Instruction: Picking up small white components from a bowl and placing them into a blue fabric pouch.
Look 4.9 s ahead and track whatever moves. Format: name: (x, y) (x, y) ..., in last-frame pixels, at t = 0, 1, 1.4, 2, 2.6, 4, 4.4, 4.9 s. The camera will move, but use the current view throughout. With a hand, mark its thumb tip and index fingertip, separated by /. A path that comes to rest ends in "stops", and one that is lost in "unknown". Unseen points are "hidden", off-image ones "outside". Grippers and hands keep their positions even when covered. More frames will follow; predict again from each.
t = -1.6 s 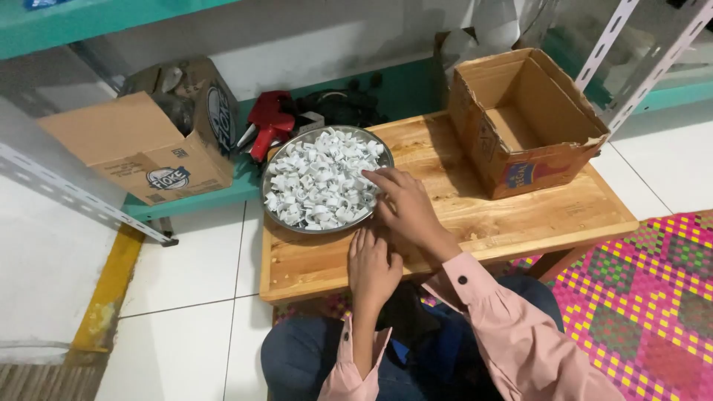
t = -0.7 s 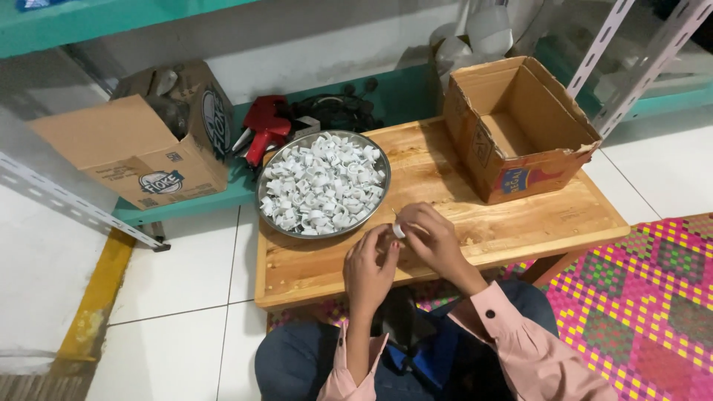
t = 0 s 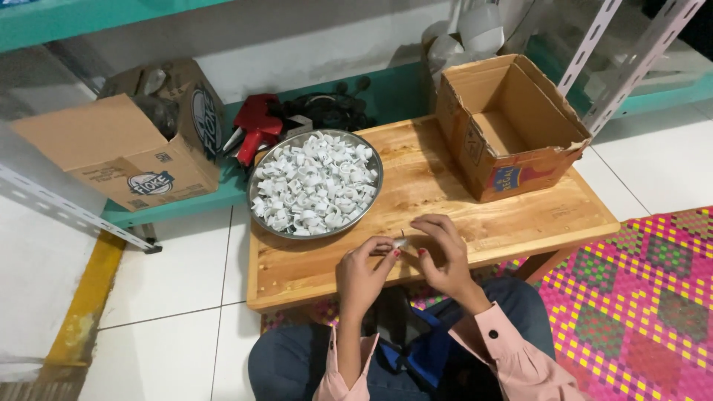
blue and dark gray cloth: (410, 334) (402, 337) (416, 329) (480, 282) (535, 251) (466, 257) stops
right hand: (419, 246)/(410, 224) (424, 358)/(414, 339) (450, 316)/(443, 314) (525, 219)/(527, 217) (494, 255)/(524, 222) (400, 241)/(405, 249) (400, 242)/(401, 243) (401, 240)/(404, 242)

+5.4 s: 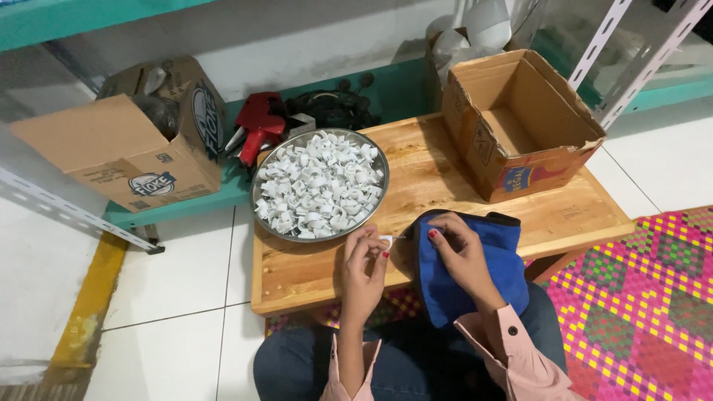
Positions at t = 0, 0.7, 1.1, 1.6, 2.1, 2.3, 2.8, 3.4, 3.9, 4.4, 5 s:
small white cable clip with nail: (385, 241) hidden hidden hidden hidden hidden (401, 243) (393, 248) (386, 251) (389, 253) (397, 253)
left hand: (384, 251)/(384, 251) (385, 251)/(385, 248) (397, 264)/(398, 242) (397, 269)/(394, 248) (395, 261)/(401, 261) (396, 261)/(402, 260) (393, 252)/(396, 265) (391, 257)/(394, 259) (386, 253)/(391, 251) (389, 255)/(393, 254) (392, 255)/(396, 254)
right hand: (431, 229)/(425, 229) (403, 265)/(400, 253) (408, 249)/(406, 250) (408, 249)/(406, 251) (408, 254)/(408, 249) (409, 254)/(410, 251) (405, 258)/(405, 252) (406, 259)/(403, 234) (408, 255)/(412, 238) (404, 254)/(402, 253) (406, 256)/(407, 256)

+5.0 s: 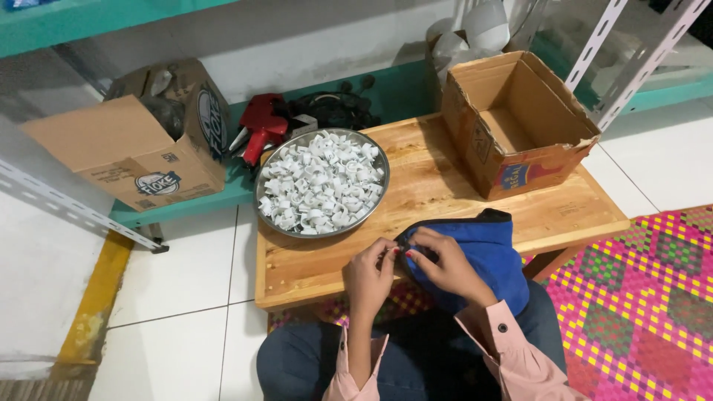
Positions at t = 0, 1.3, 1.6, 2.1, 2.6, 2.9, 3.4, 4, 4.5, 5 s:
small white cable clip with nail: (398, 248) (401, 250) (401, 250) (401, 249) (390, 237) (393, 241) (390, 236) (391, 232) (394, 230) (397, 236)
left hand: (393, 250)/(397, 249) (391, 249)/(398, 248) (393, 253)/(398, 251) (393, 251)/(399, 252) (379, 240)/(381, 243) (382, 244)/(381, 244) (391, 246)/(385, 241) (390, 251)/(389, 241) (395, 249)/(393, 243) (398, 251)/(399, 247)
right hand: (407, 251)/(408, 252) (410, 248)/(418, 260) (410, 246)/(417, 258) (414, 239)/(416, 254) (459, 215)/(442, 209) (453, 219)/(435, 217) (425, 232)/(416, 242) (392, 245)/(394, 239) (396, 238)/(397, 239) (404, 234)/(404, 247)

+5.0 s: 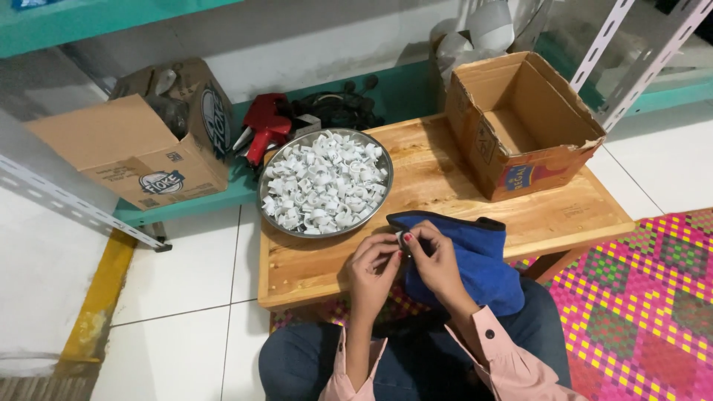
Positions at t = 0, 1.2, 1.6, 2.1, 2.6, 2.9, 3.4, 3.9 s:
left hand: (400, 251)/(400, 247) (391, 249)/(389, 240) (387, 257)/(393, 241) (398, 261)/(399, 256) (392, 266)/(401, 248) (393, 248)/(402, 254) (392, 259)/(400, 262) (382, 249)/(386, 245)
right hand: (406, 234)/(406, 247) (415, 232)/(409, 240) (395, 246)/(400, 245) (408, 241)/(409, 250) (409, 237)/(417, 253) (416, 239)/(415, 253) (409, 239)/(419, 254) (455, 231)/(438, 235)

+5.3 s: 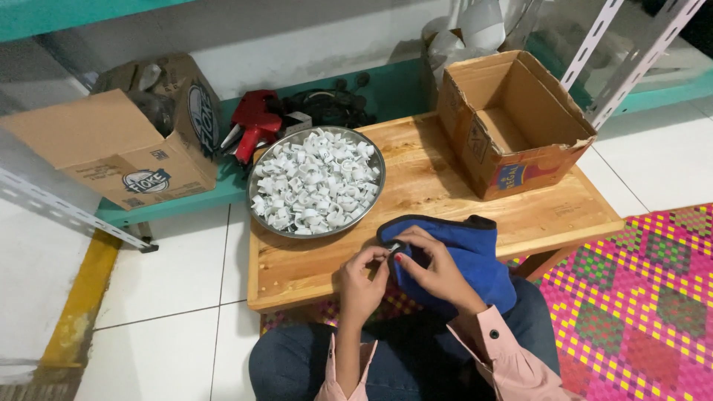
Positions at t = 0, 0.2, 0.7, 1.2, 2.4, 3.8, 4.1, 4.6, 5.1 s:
small white cable clip with nail: (393, 248) (395, 248) (398, 248) (408, 252) (401, 257) hidden (396, 247) (377, 247) (373, 253)
left hand: (385, 262)/(391, 255) (389, 268)/(392, 263) (389, 257)/(392, 256) (400, 259)/(400, 259) (392, 254)/(398, 258) (389, 258)/(392, 253) (384, 255)/(387, 252) (367, 248)/(368, 252) (369, 249)/(370, 251)
right hand: (394, 255)/(390, 246) (399, 246)/(398, 251) (429, 229)/(424, 249) (449, 221)/(428, 222) (409, 253)/(393, 246) (407, 241)/(400, 243) (402, 254)/(398, 244) (420, 235)/(416, 237) (427, 230)/(420, 228)

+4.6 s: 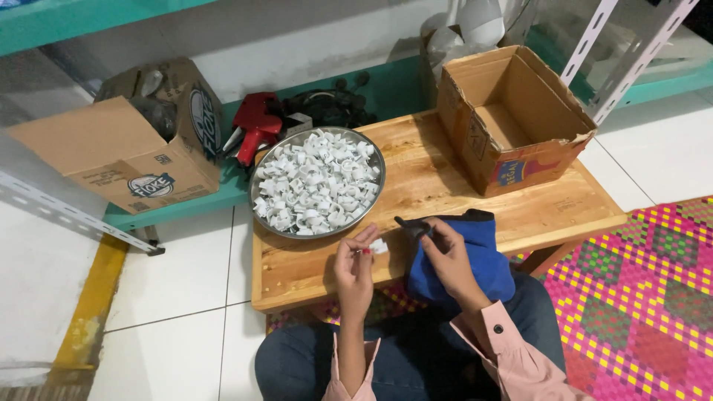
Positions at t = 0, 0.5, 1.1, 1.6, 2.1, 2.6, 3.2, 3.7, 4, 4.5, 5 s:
small white cable clip with nail: (378, 246) (373, 252) (384, 244) (388, 242) (376, 245) (381, 247) (387, 250) (387, 248) (390, 258) (369, 244) (384, 253)
left hand: (368, 247)/(368, 252) (369, 249)/(371, 250) (382, 253)/(383, 247) (384, 250)/(384, 248) (373, 249)/(373, 246) (391, 264)/(390, 259) (387, 260)/(384, 257) (388, 256)/(386, 254) (393, 260)/(390, 257) (366, 249)/(362, 247) (380, 254)/(385, 253)
right hand: (421, 234)/(416, 235) (427, 229)/(420, 227) (398, 248)/(391, 238) (402, 244)/(406, 254) (409, 244)/(401, 240) (405, 244)/(405, 252) (404, 243)/(409, 251) (402, 246)/(401, 242) (403, 245)/(406, 251) (427, 239)/(418, 236) (395, 257)/(385, 237)

